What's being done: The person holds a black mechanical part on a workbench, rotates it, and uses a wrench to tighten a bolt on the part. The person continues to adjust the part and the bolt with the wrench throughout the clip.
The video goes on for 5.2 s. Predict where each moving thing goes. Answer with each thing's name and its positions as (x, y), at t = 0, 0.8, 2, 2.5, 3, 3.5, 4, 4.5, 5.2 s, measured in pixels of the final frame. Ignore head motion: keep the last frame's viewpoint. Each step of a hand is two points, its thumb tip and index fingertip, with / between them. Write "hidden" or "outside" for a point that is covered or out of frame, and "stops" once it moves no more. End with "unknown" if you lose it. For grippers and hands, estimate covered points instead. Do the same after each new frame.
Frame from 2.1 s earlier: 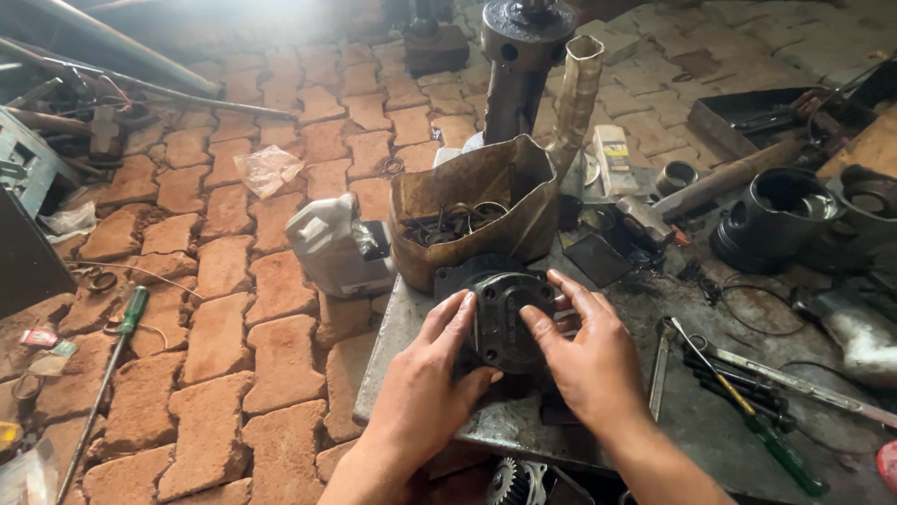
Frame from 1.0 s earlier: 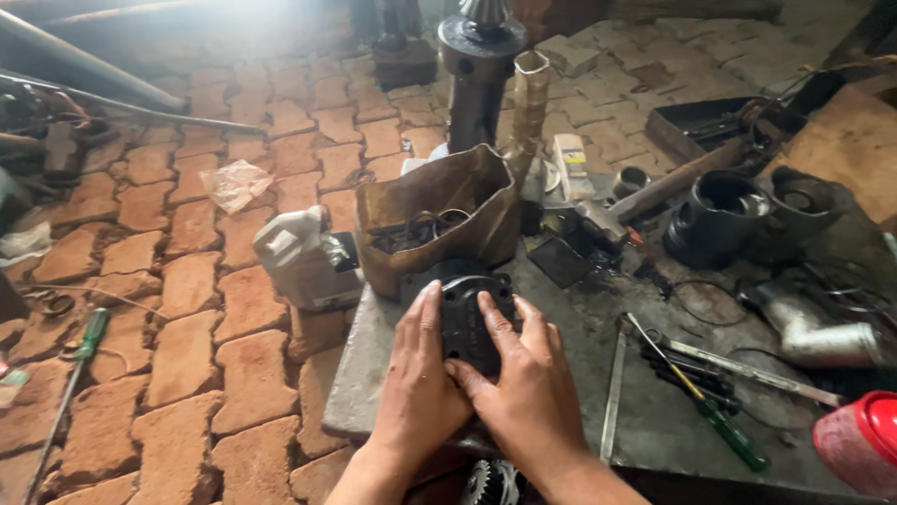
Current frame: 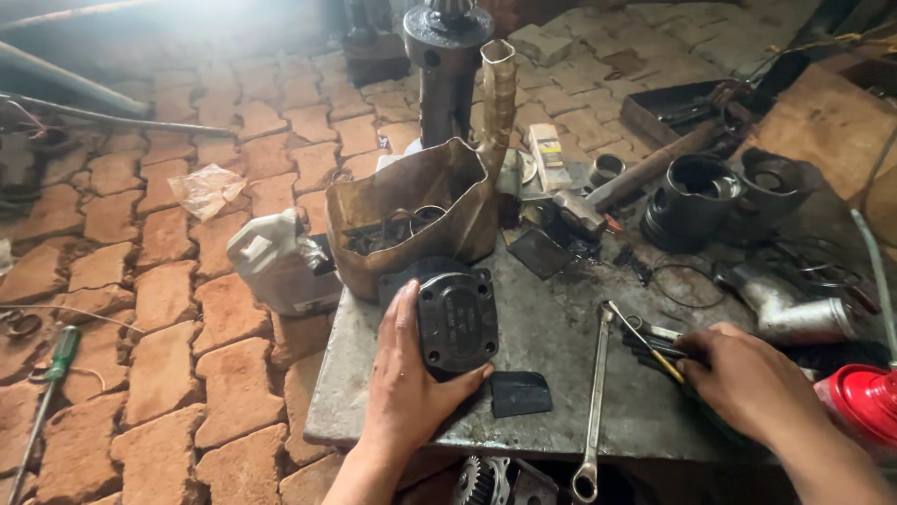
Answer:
black pump housing with cover: (453, 320) (457, 320) (472, 335) (463, 342) (460, 342) (461, 342) (458, 342) (456, 339) (453, 336)
long black bolt: (653, 341) (619, 279) (507, 301) (507, 309) (499, 308) (498, 310) (496, 309) (497, 306) (488, 301)
left hand: (484, 370)/(408, 281) (490, 366)/(412, 282) (506, 382)/(424, 298) (497, 390)/(418, 302) (494, 390)/(415, 303) (494, 391)/(415, 301) (492, 390)/(412, 301) stops
right hand: (684, 366)/(684, 346) (635, 296)/(640, 267) (500, 310)/(506, 292) (485, 316)/(502, 298) (481, 312)/(503, 302) (488, 318)/(498, 297) (480, 315)/(497, 297) (480, 313)/(495, 296) (470, 307)/(487, 289)

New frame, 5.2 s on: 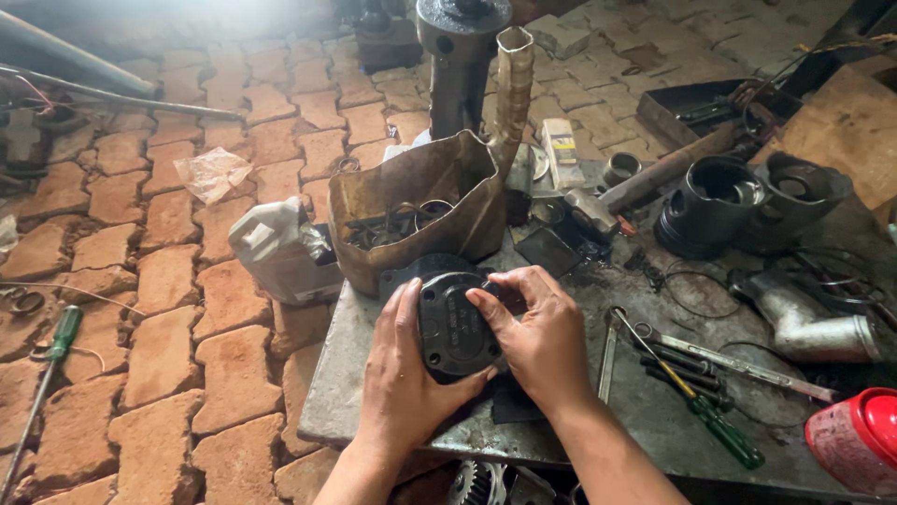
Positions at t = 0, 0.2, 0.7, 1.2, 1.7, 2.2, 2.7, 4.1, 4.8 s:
long black bolt: hidden hidden hidden hidden hidden hidden hidden (657, 354) (650, 306)
right hand: (472, 293)/(490, 275) (479, 298)/(490, 271) (479, 300)/(492, 271) (485, 298)/(493, 265) (481, 294)/(491, 271) (476, 290)/(490, 271) (468, 282)/(488, 273) (678, 366)/(683, 361) (645, 317)/(660, 303)

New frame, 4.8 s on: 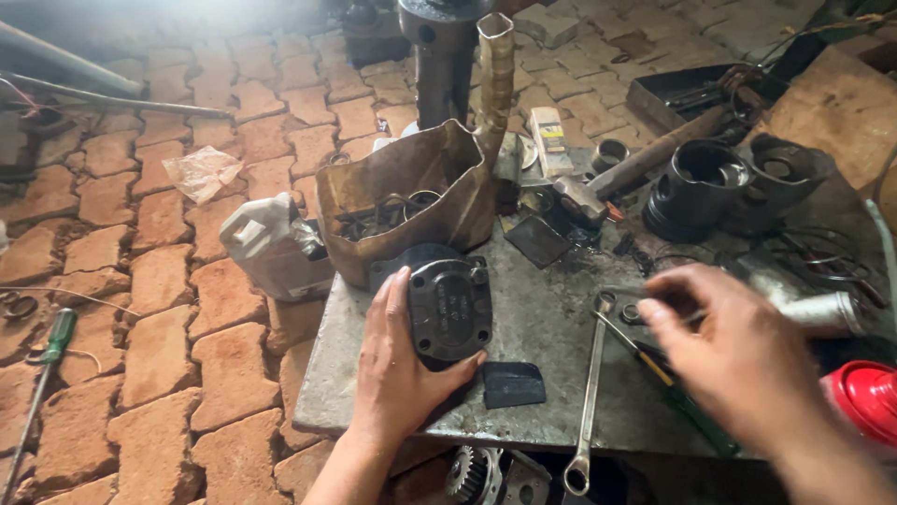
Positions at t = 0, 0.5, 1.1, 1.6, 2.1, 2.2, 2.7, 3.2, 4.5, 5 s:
black pump housing with cover: (447, 307) (446, 302) (443, 295) (441, 292) (439, 292) (438, 291) (439, 291) (438, 292) (438, 296) (448, 308)
long black bolt: (649, 293) (446, 337) (427, 346) (425, 345) (426, 344) (428, 345) (426, 344) (425, 348) hidden (427, 344)
left hand: (478, 356)/(399, 266) (472, 353)/(398, 266) (452, 351)/(397, 268) (453, 351)/(399, 269) (448, 350)/(400, 269) (448, 350)/(400, 270) (452, 353)/(400, 270) (449, 352)/(399, 270) (459, 353)/(401, 269) (477, 360)/(400, 266)
right hand: (644, 304)/(659, 290) (459, 349)/(463, 323) (435, 366)/(425, 328) (425, 365)/(424, 334) (427, 363)/(431, 335) (416, 365)/(435, 334) (422, 367)/(432, 333) (425, 364)/(426, 337) (434, 350)/(460, 322) (680, 327)/(682, 313)

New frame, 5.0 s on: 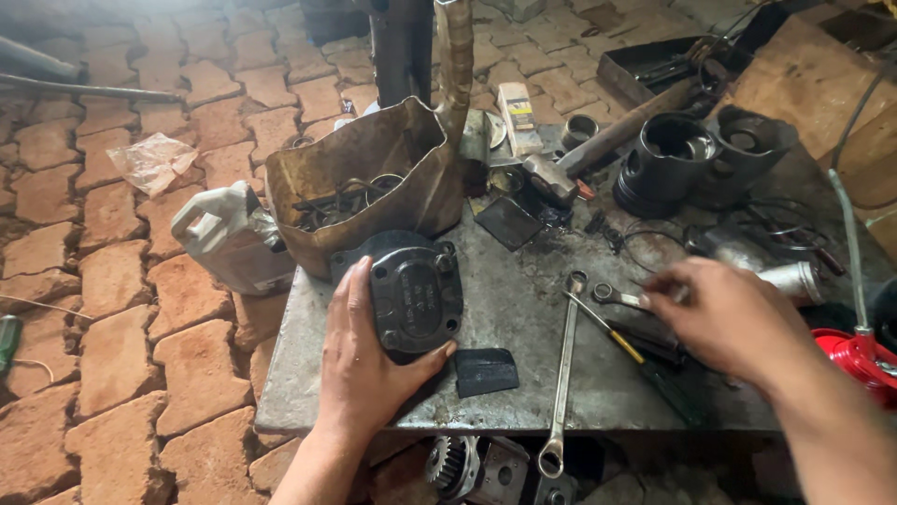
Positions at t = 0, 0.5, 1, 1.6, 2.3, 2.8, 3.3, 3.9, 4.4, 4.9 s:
long black bolt: (641, 335) (643, 335) (665, 309) (480, 319) (456, 329) (456, 329) hidden hidden hidden hidden
long black bolt: (648, 349) (647, 347) hidden hidden hidden (475, 295) (393, 264) (372, 273) (379, 271) (380, 276)
right hand: (650, 304)/(651, 290) (664, 360)/(679, 334) (663, 319)/(676, 298) (507, 331)/(499, 293) (495, 336)/(489, 299) (486, 307)/(496, 291) (418, 267)/(417, 255) (380, 295)/(379, 259) (380, 289)/(383, 258) (445, 323)/(458, 296)

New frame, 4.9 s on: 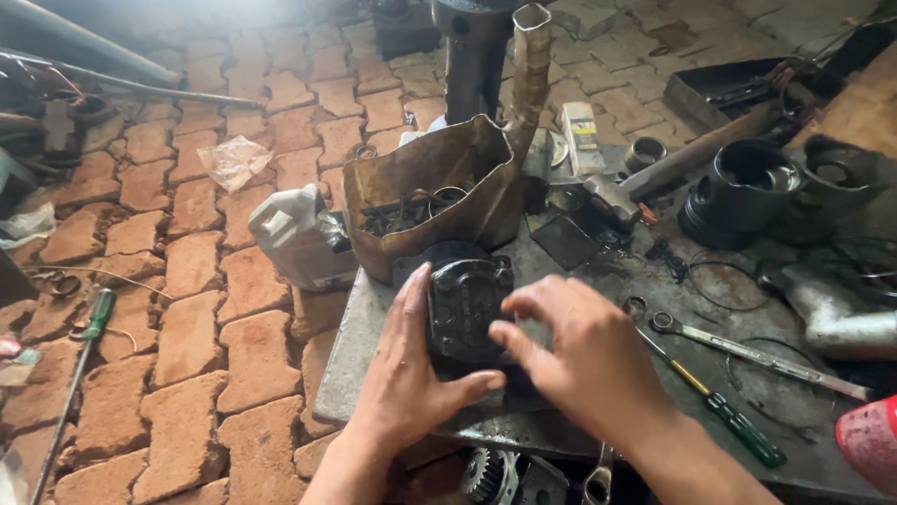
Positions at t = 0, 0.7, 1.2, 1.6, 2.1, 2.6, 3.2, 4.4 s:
left hand: (492, 375)/(417, 267) (442, 297)/(452, 266) (453, 292)/(435, 265) (458, 307)/(441, 259) (448, 298)/(442, 271) (447, 295)/(441, 272) (459, 293)/(436, 268) (456, 287)/(439, 278)
right hand: (500, 336)/(514, 310) (506, 361)/(505, 332) (504, 362)/(510, 330) (498, 362)/(516, 324) (500, 361)/(517, 320) (508, 363)/(515, 328) (507, 358)/(518, 332) (489, 352)/(521, 331)

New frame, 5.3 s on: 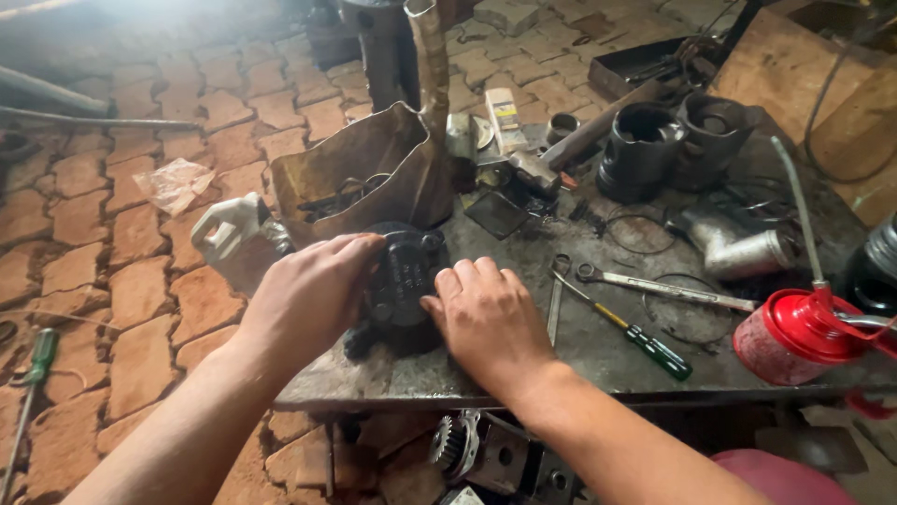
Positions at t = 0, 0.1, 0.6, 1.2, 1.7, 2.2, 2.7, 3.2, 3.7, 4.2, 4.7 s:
left hand: (364, 272)/(380, 237) (373, 270)/(380, 236) (373, 269)/(366, 249) (377, 262)/(361, 247) (387, 268)/(353, 250) (379, 261)/(357, 263) (385, 259)/(351, 261) (370, 267)/(368, 256) (385, 266)/(370, 241) (376, 273)/(370, 253) (382, 261)/(361, 257)

